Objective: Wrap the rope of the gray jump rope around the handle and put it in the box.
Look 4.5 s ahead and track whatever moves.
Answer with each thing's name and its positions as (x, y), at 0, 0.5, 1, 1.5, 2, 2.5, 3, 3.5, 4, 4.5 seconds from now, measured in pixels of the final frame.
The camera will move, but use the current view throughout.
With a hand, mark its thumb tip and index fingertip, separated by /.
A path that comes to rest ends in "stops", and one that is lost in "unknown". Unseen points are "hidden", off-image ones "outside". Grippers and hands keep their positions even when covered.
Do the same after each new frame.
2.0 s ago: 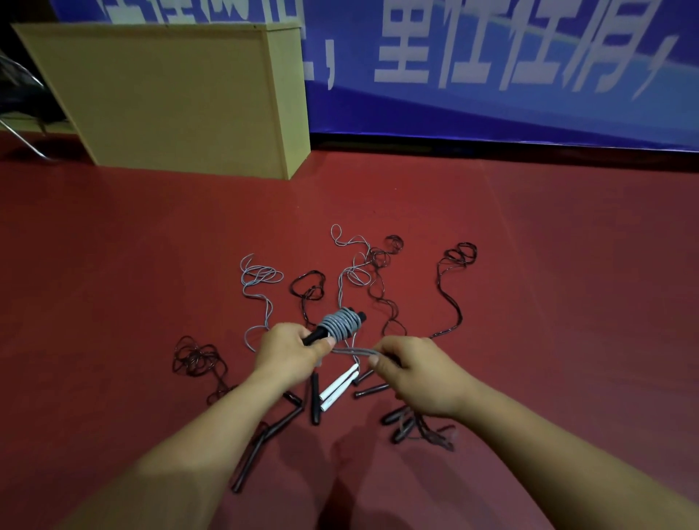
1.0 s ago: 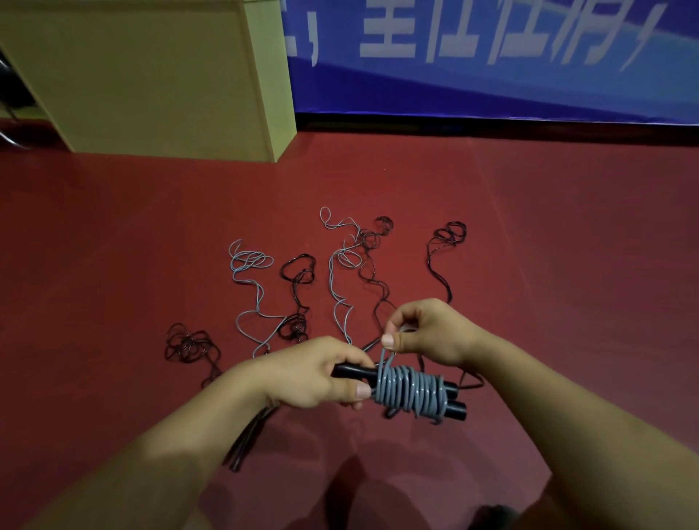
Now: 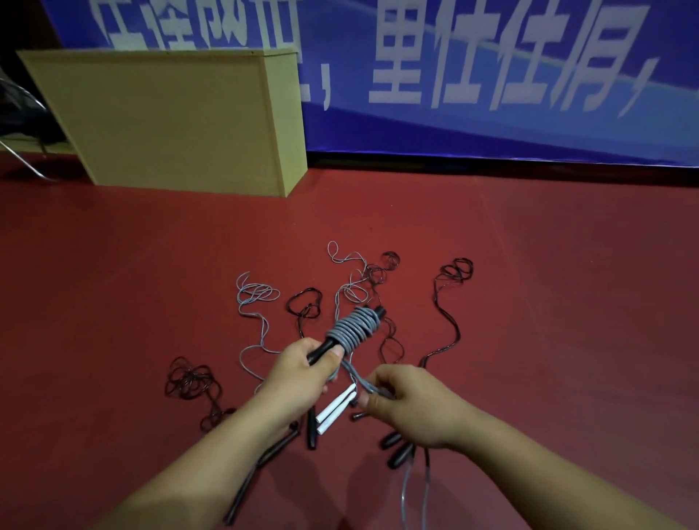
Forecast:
gray jump rope with black handles: (353, 330) (348, 335) (346, 341) (350, 364) (377, 412) (408, 444) (399, 372) (368, 351) (368, 383) (397, 418)
left hand: (337, 346)/(336, 359) (333, 351)/(327, 363) (330, 353)/(320, 360) (331, 367)/(317, 373) (352, 404)/(347, 397) (378, 422)/(378, 425) (358, 374)/(364, 382) (335, 354)/(335, 359) (349, 376)/(340, 376) (370, 399)/(374, 397)
right hand: (359, 395)/(369, 400) (361, 402)/(370, 402) (372, 390)/(386, 409) (381, 404)/(398, 406) (380, 390)/(396, 413) (391, 375)/(419, 383) (396, 394)/(392, 394) (360, 403)/(368, 408) (379, 375)/(386, 389) (385, 360)/(396, 359)

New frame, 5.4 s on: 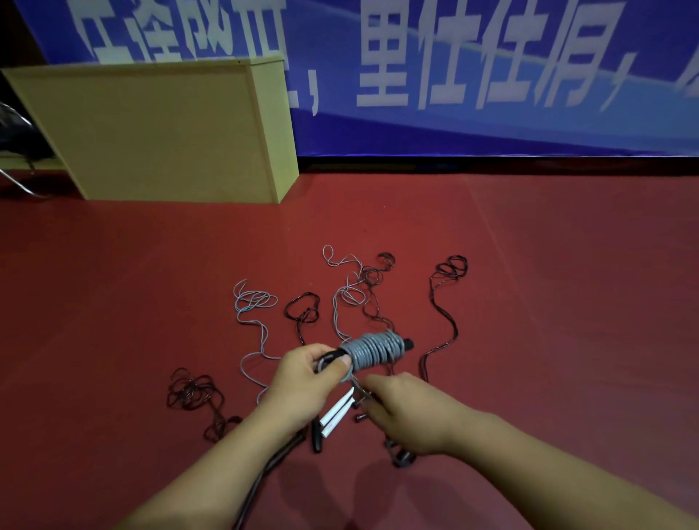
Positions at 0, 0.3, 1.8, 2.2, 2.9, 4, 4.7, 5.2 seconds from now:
gray jump rope with black handles: (369, 351) (363, 355) (372, 390) (338, 406) (353, 412) (339, 405) (342, 402) (334, 414)
left hand: (344, 360)/(348, 364) (342, 358)/(337, 355) (366, 348)/(380, 352) (349, 332)/(364, 351) (372, 336)/(385, 389) (341, 371)/(341, 373) (359, 357)/(372, 343) (356, 370)/(375, 361)
right hand: (361, 397)/(372, 404) (370, 399)/(376, 403) (369, 347)/(375, 363) (359, 366)/(351, 380) (387, 344)/(378, 334) (368, 353)/(361, 338) (371, 354)/(358, 336) (367, 362)/(362, 334)

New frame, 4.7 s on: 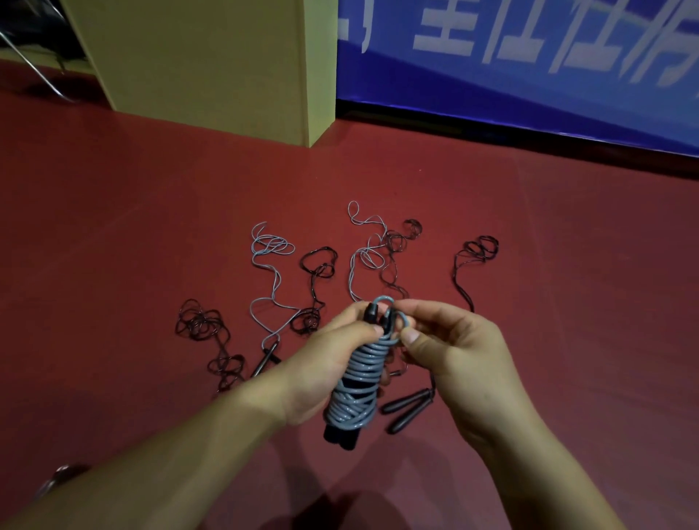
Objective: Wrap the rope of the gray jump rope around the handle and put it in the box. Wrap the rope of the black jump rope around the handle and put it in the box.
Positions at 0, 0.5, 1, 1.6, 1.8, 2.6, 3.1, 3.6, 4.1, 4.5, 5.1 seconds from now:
gray jump rope with black handles: (359, 379) (351, 391) (353, 394) (357, 384) (369, 331) (139, 452) outside outside hidden hidden hidden
black jump rope with thick handles: (470, 304) (470, 304) (470, 304) (470, 304) (470, 304) (470, 304) (470, 304) (470, 304) (470, 304) (470, 304) (440, 325)
left hand: (387, 335)/(401, 321) (383, 349)/(408, 345) (397, 345)/(402, 344) (413, 323)/(393, 341) (404, 334)/(374, 334) (184, 370)/(188, 388) outside outside (102, 443)/(108, 455) (329, 374)/(312, 372) (401, 408)/(387, 390)
right hand: (400, 333)/(391, 312) (394, 341)/(394, 309) (400, 330)/(402, 321) (403, 323)/(398, 327) (401, 319)/(407, 334) (201, 371)/(190, 362) (88, 520)/(76, 516) outside (172, 444)/(161, 456) (357, 383)/(358, 396) (421, 421)/(419, 427)

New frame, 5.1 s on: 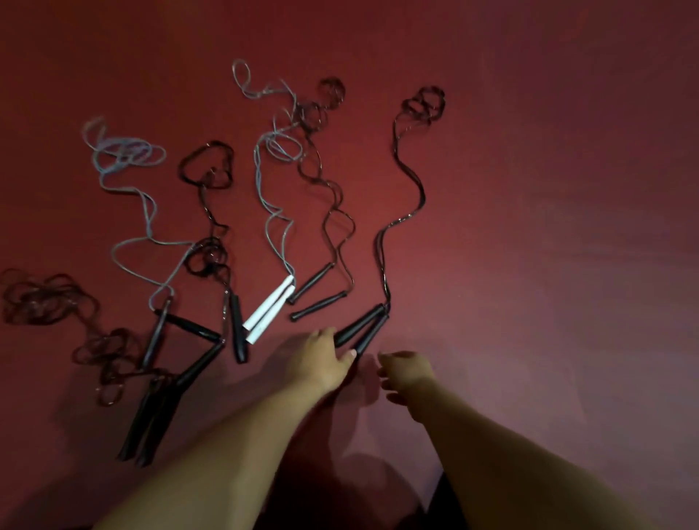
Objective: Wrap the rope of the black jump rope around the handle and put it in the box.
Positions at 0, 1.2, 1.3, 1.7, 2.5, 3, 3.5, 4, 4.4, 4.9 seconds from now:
black jump rope with thick handles: (387, 229) (397, 319) (407, 310) (303, 354) (190, 331) (20, 297) outside outside outside outside
left hand: (353, 347)/(332, 326) (335, 378)/(346, 348) (342, 380)/(352, 342) (231, 473)/(268, 385) (222, 255)/(300, 283) (43, 197)/(52, 234) outside outside outside outside
right hand: (379, 357)/(379, 367) (490, 247)/(479, 298) (506, 212)/(471, 271) (413, 211)/(367, 254) (248, 399)/(198, 341) (265, 372)/(248, 430) (255, 358)/(267, 343) (273, 346)/(289, 368) (290, 308)/(305, 340) (273, 335)/(336, 398)

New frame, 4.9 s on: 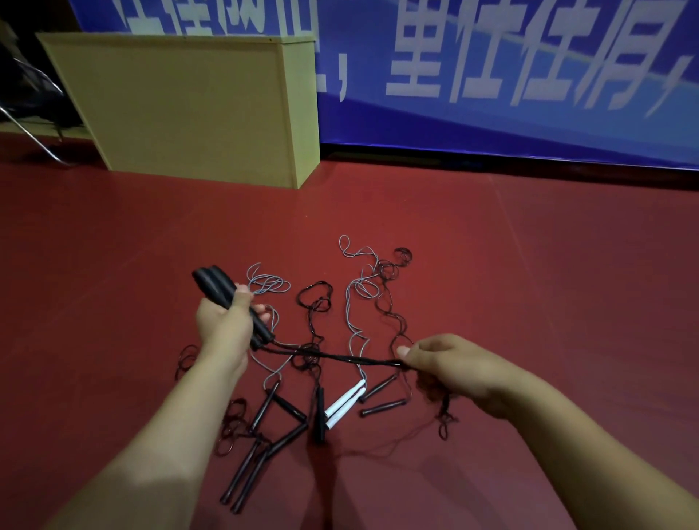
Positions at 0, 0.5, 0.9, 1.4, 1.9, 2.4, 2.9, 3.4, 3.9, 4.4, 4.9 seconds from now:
black jump rope with thick handles: (251, 322) (375, 396) (380, 374) (354, 370) (373, 380) (395, 417) (353, 323) (332, 323) (389, 389) (420, 410) (357, 331)
left hand: (241, 287)/(240, 290) (393, 404)/(388, 415) (389, 382)/(386, 394) (344, 388)/(339, 396) (369, 390)/(355, 409) (394, 433)/(393, 446) (353, 334)/(361, 348) (330, 333)/(328, 348) (378, 405)/(372, 406) (410, 427)/(413, 423) (354, 340)/(350, 371)
right hand: (394, 348)/(416, 373) (388, 339)/(378, 345) (396, 327)/(404, 344) (453, 372)/(454, 367) (467, 334)/(499, 350) (455, 332)/(472, 346) (415, 350)/(426, 369) (423, 371)/(425, 381) (422, 335)/(423, 357) (412, 346)/(413, 358) (378, 378)/(377, 370)

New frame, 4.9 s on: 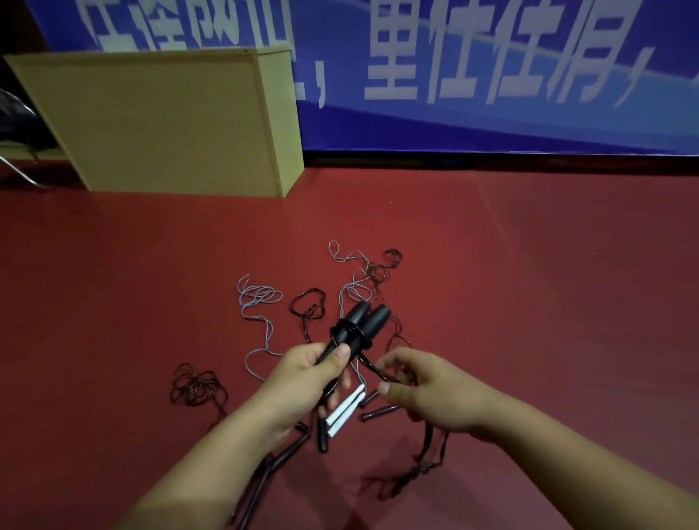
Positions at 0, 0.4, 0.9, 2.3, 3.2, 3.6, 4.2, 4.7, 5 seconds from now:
black jump rope with thick handles: (351, 337) (311, 316) (353, 375) (344, 322) (347, 348) (377, 384) (399, 417) (379, 351) (357, 335)
left hand: (348, 346)/(347, 378) (311, 325)/(318, 348) (346, 390)/(331, 394) (346, 337)/(342, 350) (341, 364)/(335, 367) (371, 398)/(367, 399) (387, 421)/(381, 435) (371, 385)/(383, 372) (348, 357)/(356, 364)
right hand: (375, 383)/(374, 375) (382, 380)/(387, 389) (384, 369)/(388, 378) (380, 374)/(378, 372) (384, 388)/(397, 395) (391, 367)/(388, 370) (394, 381)/(408, 372) (388, 362)/(385, 373) (376, 374)/(380, 370)

